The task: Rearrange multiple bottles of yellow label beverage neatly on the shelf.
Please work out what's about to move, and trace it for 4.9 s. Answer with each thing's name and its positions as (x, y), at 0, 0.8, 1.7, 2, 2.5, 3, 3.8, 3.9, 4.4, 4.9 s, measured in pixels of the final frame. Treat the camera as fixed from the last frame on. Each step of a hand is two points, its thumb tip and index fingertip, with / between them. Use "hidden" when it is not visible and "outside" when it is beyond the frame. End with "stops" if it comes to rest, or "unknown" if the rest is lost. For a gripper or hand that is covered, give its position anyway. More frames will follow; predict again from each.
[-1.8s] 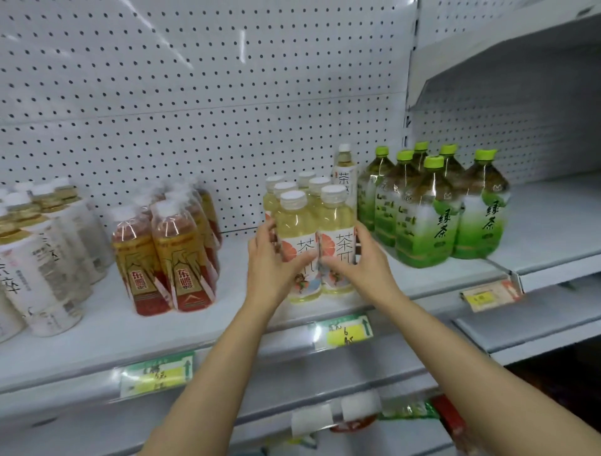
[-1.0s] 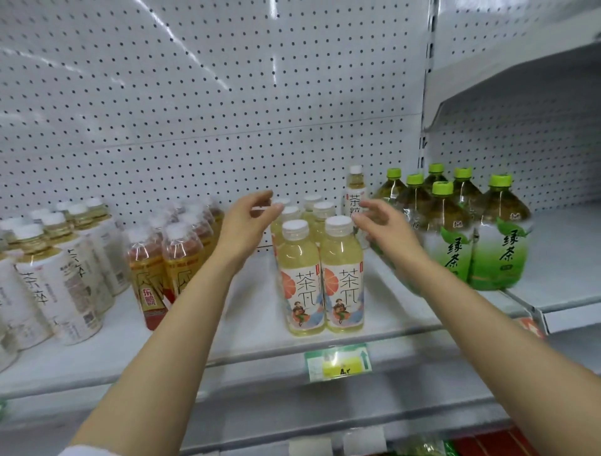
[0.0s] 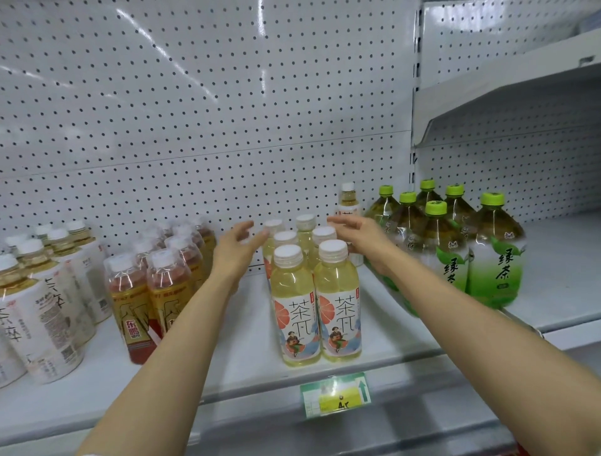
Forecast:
yellow grapefruit tea bottle: (274, 259) (284, 260) stops
white-label tea bottle: (349, 224) (349, 224) (349, 224) (349, 224) (348, 223) (341, 176) (323, 147) (294, 158) (84, 264) outside
left hand: (267, 229)/(255, 220) (279, 262)/(285, 237) (307, 209)/(301, 187) (344, 261)/(343, 226) (341, 264)/(340, 227) (343, 263)/(339, 228) (310, 296)/(288, 220) (274, 308)/(255, 233) (28, 401)/(42, 317) outside
right hand: (330, 226)/(326, 218) (328, 248)/(323, 228) (348, 225)/(346, 225) (351, 210)/(353, 193) (338, 198)/(351, 184) (346, 131)/(352, 126) (316, 48)/(316, 51) (281, 54)/(282, 60) (47, 159)/(51, 161) outside

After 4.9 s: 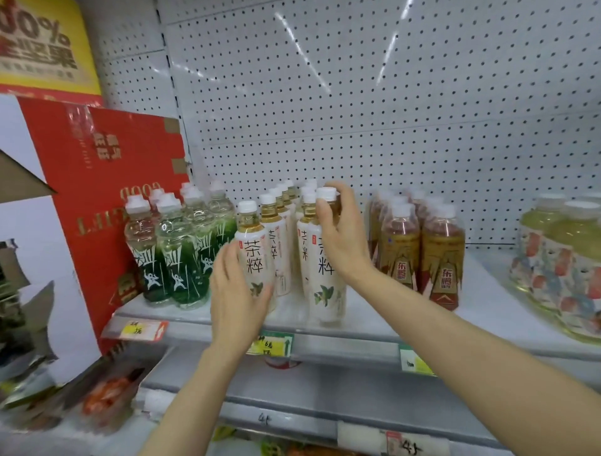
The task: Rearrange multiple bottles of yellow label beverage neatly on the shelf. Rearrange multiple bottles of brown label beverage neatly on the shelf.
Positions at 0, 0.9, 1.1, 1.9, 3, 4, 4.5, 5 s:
white-label tea bottle: (326, 259) (296, 261) (297, 259) (293, 257) (293, 251) stops
white-label tea bottle: (254, 259) (267, 261) (267, 260) (266, 258) (262, 250) stops
brown-label drink bottle: (398, 252) (398, 252) (398, 252) (398, 252) (398, 252) (401, 269) stops
brown-label drink bottle: (441, 258) (441, 258) (441, 258) (441, 258) (441, 258) (448, 271) stops
left hand: (273, 280)/(233, 241) (276, 296)/(275, 257) (275, 297)/(274, 258) (280, 276)/(252, 216) (359, 280)/(337, 229) (428, 248)/(407, 221) (403, 194)/(392, 185) (406, 203)/(400, 196)
right hand: (320, 198)/(322, 188) (282, 285)/(299, 251) (285, 284)/(302, 251) (282, 274)/(313, 218) (406, 287)/(437, 252) (428, 259)/(474, 208) (442, 186)/(448, 172) (433, 205)/(436, 193)

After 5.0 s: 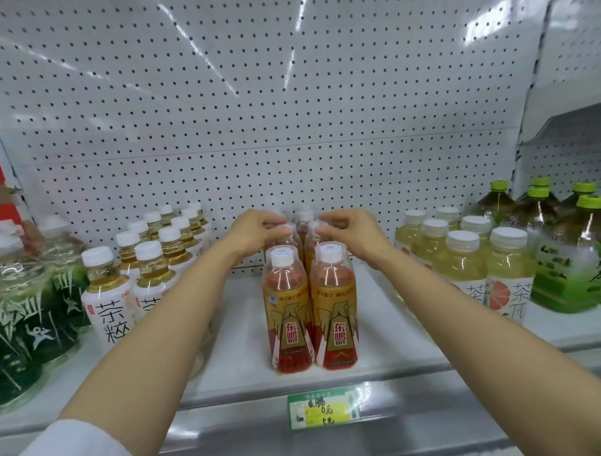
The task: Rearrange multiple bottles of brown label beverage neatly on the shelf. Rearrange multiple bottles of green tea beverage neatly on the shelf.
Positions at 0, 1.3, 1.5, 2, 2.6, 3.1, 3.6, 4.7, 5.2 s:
left hand: (291, 230)/(287, 220) (288, 221)/(282, 213) (289, 222)/(286, 217) (282, 207)/(273, 211) (284, 214)/(278, 212) (284, 191)/(284, 187) (323, 279)/(313, 249) (509, 268)/(480, 236) (589, 272)/(567, 243)
right hand: (317, 230)/(321, 216) (311, 224)/(314, 212) (316, 225)/(316, 216) (303, 208)/(313, 200) (310, 215)/(314, 205) (326, 194)/(324, 197) (334, 271)/(335, 246) (528, 274)/(520, 244) outside

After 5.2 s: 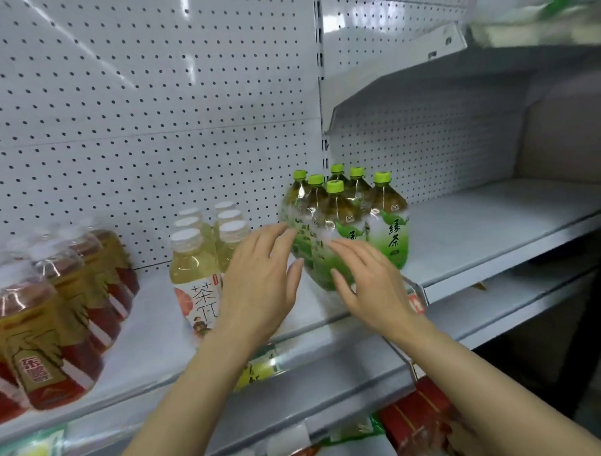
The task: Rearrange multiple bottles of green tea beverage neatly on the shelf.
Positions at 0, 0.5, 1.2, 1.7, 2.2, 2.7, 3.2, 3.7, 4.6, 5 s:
large green tea bottle: (338, 237) (339, 236) (354, 246) (353, 246) (353, 246) (353, 246) (353, 246) (353, 246) (349, 241) (349, 240)
large green tea bottle: (384, 224) (383, 224) (399, 234) (400, 233) (400, 233) (400, 233) (400, 233) (400, 233) (396, 230) (397, 229)
large green tea bottle: (358, 212) (358, 212) (358, 212) (360, 212) (370, 215) stops
left hand: (298, 255)/(288, 229) (351, 249)/(324, 229) (366, 233)/(322, 215) (323, 176)/(315, 181) (328, 179)/(327, 184) (307, 178)/(291, 177) (311, 196)/(307, 195) (300, 162)/(285, 173) (357, 286)/(329, 223) (362, 287)/(328, 223)
right hand: (335, 269)/(332, 242) (386, 240)/(391, 201) (420, 206)/(403, 195) (354, 175)/(347, 167) (366, 180)/(358, 177) (339, 183)/(338, 168) (346, 193)/(335, 184) (374, 162)/(355, 176) (397, 278)/(416, 213) (397, 278)/(416, 216)

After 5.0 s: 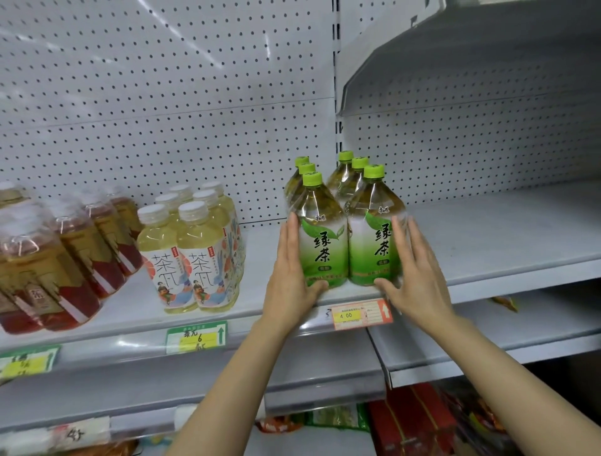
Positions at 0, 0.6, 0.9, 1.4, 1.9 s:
left hand: (329, 282)/(292, 213) (303, 283)/(321, 238) (252, 304)/(241, 253) (182, 286)/(146, 234) (184, 294)/(137, 235)
right hand: (374, 280)/(397, 214) (374, 277)/(380, 229) (298, 298)/(298, 252) (198, 292)/(220, 238) (208, 292)/(229, 245)

